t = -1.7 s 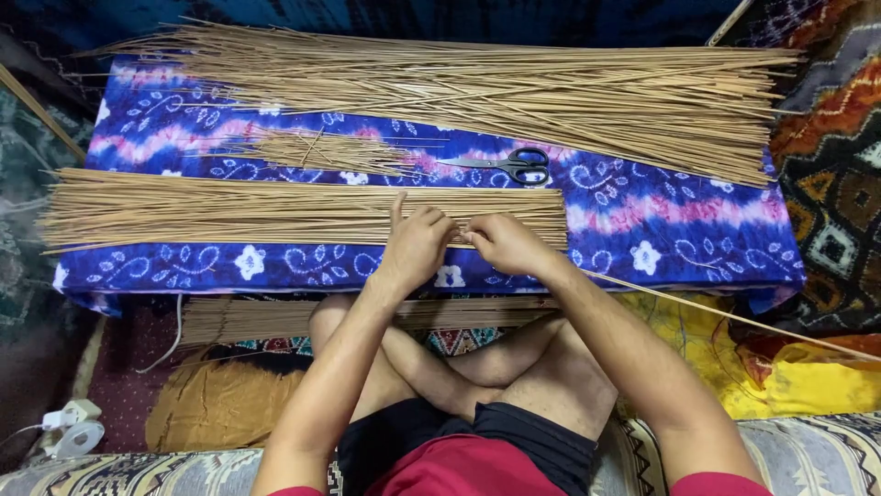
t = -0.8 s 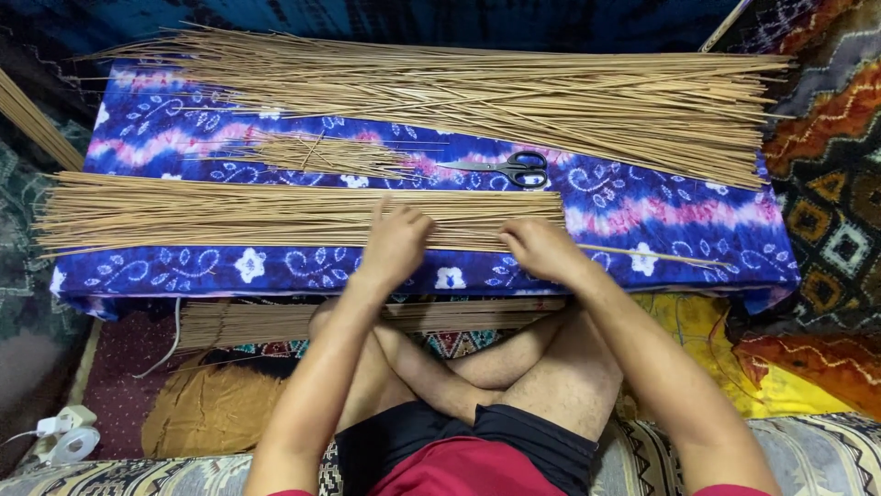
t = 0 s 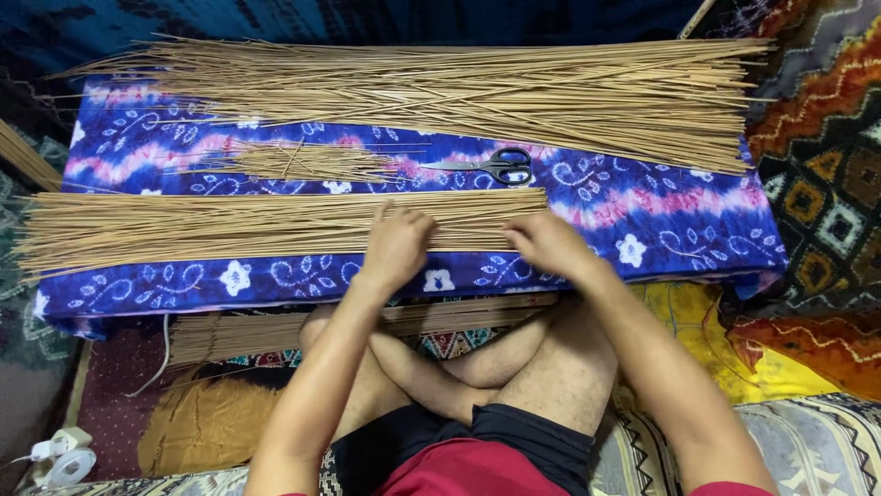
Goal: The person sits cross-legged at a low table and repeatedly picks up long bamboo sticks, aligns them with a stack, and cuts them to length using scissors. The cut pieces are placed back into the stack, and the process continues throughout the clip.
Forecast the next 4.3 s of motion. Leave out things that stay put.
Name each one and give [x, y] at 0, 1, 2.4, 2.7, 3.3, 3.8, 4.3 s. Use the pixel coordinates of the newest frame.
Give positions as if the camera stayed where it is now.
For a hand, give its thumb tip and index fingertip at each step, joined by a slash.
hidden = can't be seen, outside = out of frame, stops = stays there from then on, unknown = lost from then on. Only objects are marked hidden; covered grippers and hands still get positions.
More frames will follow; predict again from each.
left hand: [433, 232]/[436, 234] [421, 214]/[415, 210] [427, 237]/[413, 205] [428, 237]/[413, 204] [427, 237]/[413, 206] [427, 236]/[413, 205] [421, 229]/[408, 202]
right hand: [508, 237]/[502, 236] [542, 204]/[542, 193] [520, 277]/[562, 223] [519, 286]/[560, 230] [518, 280]/[557, 222] [518, 275]/[554, 223] [533, 241]/[557, 208]

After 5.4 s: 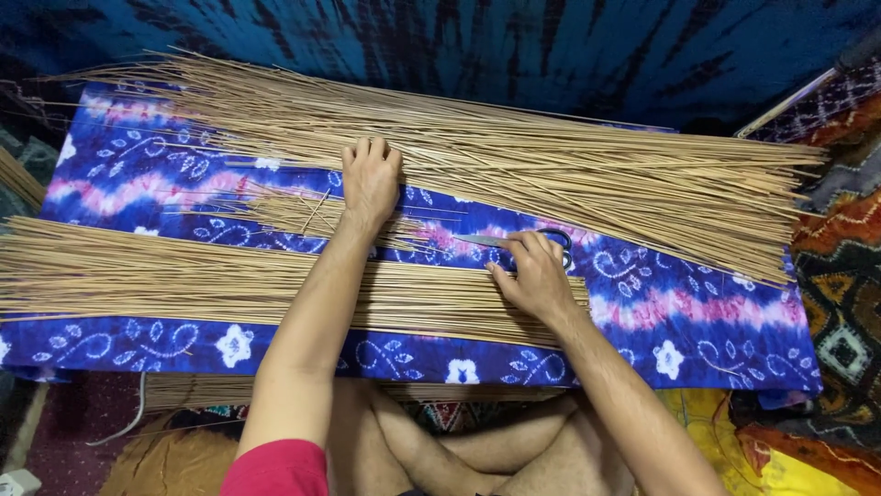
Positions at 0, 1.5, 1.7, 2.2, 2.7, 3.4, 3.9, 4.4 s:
long thin bamboo stick: [482, 183] [511, 308] [473, 303] [309, 302] [275, 309] [316, 305] stops
left hand: [395, 162]/[392, 165] [474, 318]/[481, 314] [455, 312]/[459, 313] [399, 307]/[401, 303] [442, 312]/[440, 313] [423, 309]/[423, 306] stops
right hand: [493, 268]/[500, 247] [525, 318]/[521, 310] [538, 318]/[536, 312] [598, 318]/[596, 313] [591, 321]/[590, 314] [590, 322]/[589, 315] [588, 314]/[588, 309] [592, 314]/[589, 308]

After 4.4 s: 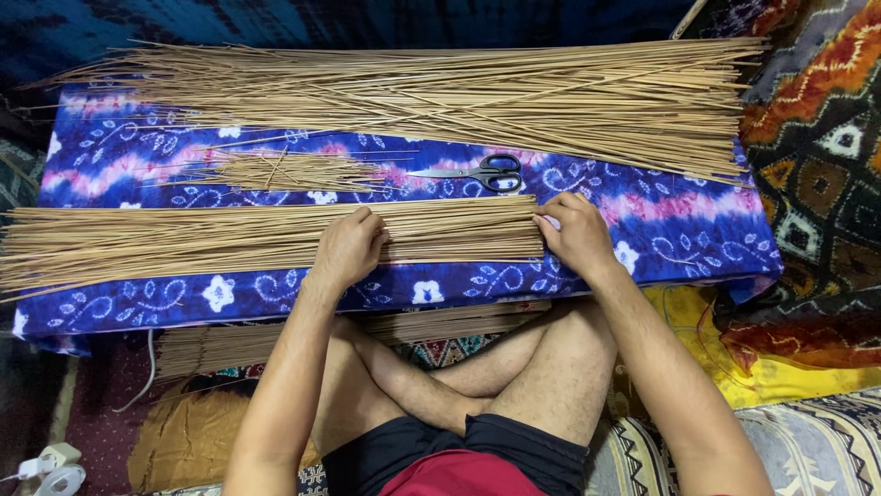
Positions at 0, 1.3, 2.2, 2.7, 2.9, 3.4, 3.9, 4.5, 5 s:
long thin bamboo stick: [273, 238] [272, 266] [300, 275] [386, 261] [393, 259] [491, 270] [514, 276] [572, 307] [602, 360]
left hand: [382, 240]/[381, 231] [390, 243]/[391, 249] [439, 262]/[437, 265] [413, 253]/[406, 258] [427, 258]/[421, 260] [399, 256]/[394, 257] [384, 254]/[380, 255] [391, 252]/[389, 253] [400, 254]/[399, 253]
right hand: [539, 219]/[536, 214] [545, 218]/[562, 199] [469, 265]/[460, 262] [462, 262]/[465, 258] [460, 263]/[456, 261] [455, 271]/[454, 263] [486, 271]/[486, 271] [479, 277]/[473, 269] [455, 282]/[448, 275]

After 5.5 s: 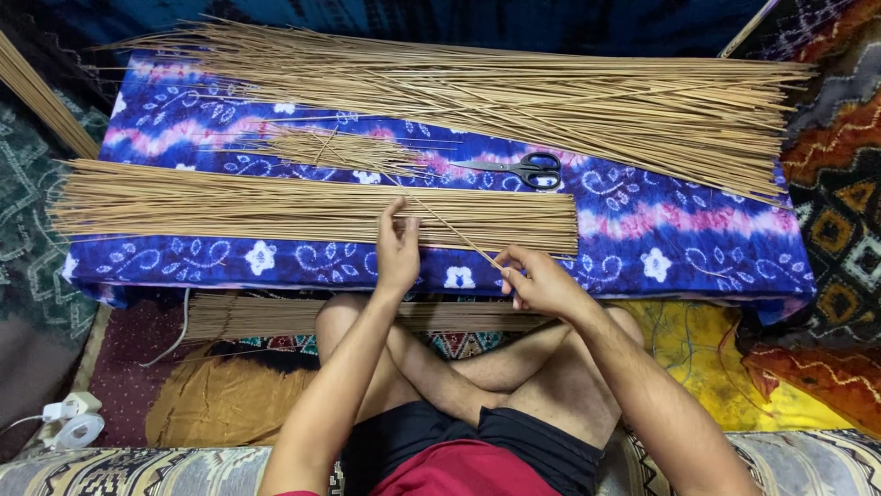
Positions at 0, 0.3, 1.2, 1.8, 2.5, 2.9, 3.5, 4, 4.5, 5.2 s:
black-handled scissors: [518, 168] [518, 168] [518, 168] [516, 170] [498, 180] [461, 208] [442, 202] [445, 202] [452, 203] [502, 165]
long thin bamboo stick: [585, 328] [578, 332] [570, 349] [556, 349] [541, 340] [539, 341] [527, 334] [528, 337] [529, 338] [547, 354]
left hand: [413, 222]/[401, 199] [422, 206]/[422, 188] [415, 205]/[420, 191] [417, 225]/[422, 212] [419, 225]/[424, 211] [419, 225]/[426, 211] [422, 224]/[431, 212] stops
right hand: [506, 272]/[493, 268] [501, 276]/[489, 271] [494, 285]/[481, 280] [540, 175]/[540, 170] [524, 195]/[523, 182] [468, 229]/[490, 217] [450, 220]/[470, 199] [450, 220]/[473, 198] [455, 224]/[477, 201] [525, 176]/[527, 165]

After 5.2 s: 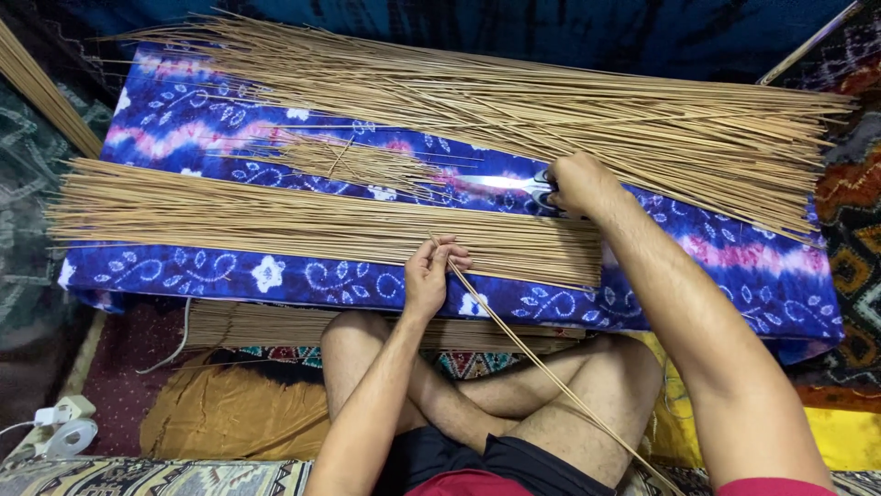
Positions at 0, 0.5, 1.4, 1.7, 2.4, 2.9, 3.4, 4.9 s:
long thin bamboo stick: [567, 391] [577, 389] [679, 350] [624, 343] [448, 306] [317, 278] [321, 248] hidden
left hand: [441, 245]/[453, 235] [440, 243]/[449, 235] [365, 238]/[306, 232] [478, 307]/[476, 304] [465, 315]/[465, 309] [417, 283]/[415, 281] [426, 250]/[425, 248] [415, 228]/[409, 226]
right hand: [552, 199]/[553, 187] [519, 220]/[519, 213] [516, 295]/[512, 300] [489, 313]/[489, 318] [527, 319]/[523, 314] [600, 311]/[594, 302] [613, 259]/[610, 248] [596, 241]/[601, 232]

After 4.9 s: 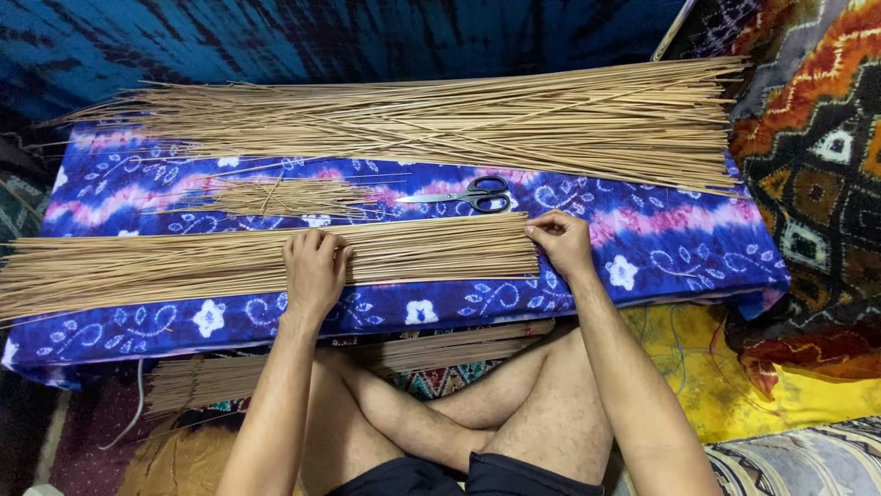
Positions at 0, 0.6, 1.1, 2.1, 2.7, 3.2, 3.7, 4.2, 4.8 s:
long thin bamboo stick: hidden hidden hidden hidden hidden hidden [482, 143] [537, 182] [565, 274]
left hand: [350, 249]/[343, 248] [359, 252]/[355, 229] [367, 257]/[363, 236] [367, 258]/[363, 235] [367, 256]/[363, 234] [363, 256]/[357, 234] [362, 253]/[354, 233] [363, 255]/[359, 237] [398, 253]/[396, 229]
right hand: [526, 230]/[528, 221] [539, 224]/[536, 211] [530, 228]/[526, 215] [544, 228]/[533, 213] [545, 225]/[528, 211] [483, 181]/[484, 177] [435, 146]/[435, 143] [491, 175]/[483, 169] [489, 263]/[478, 253]

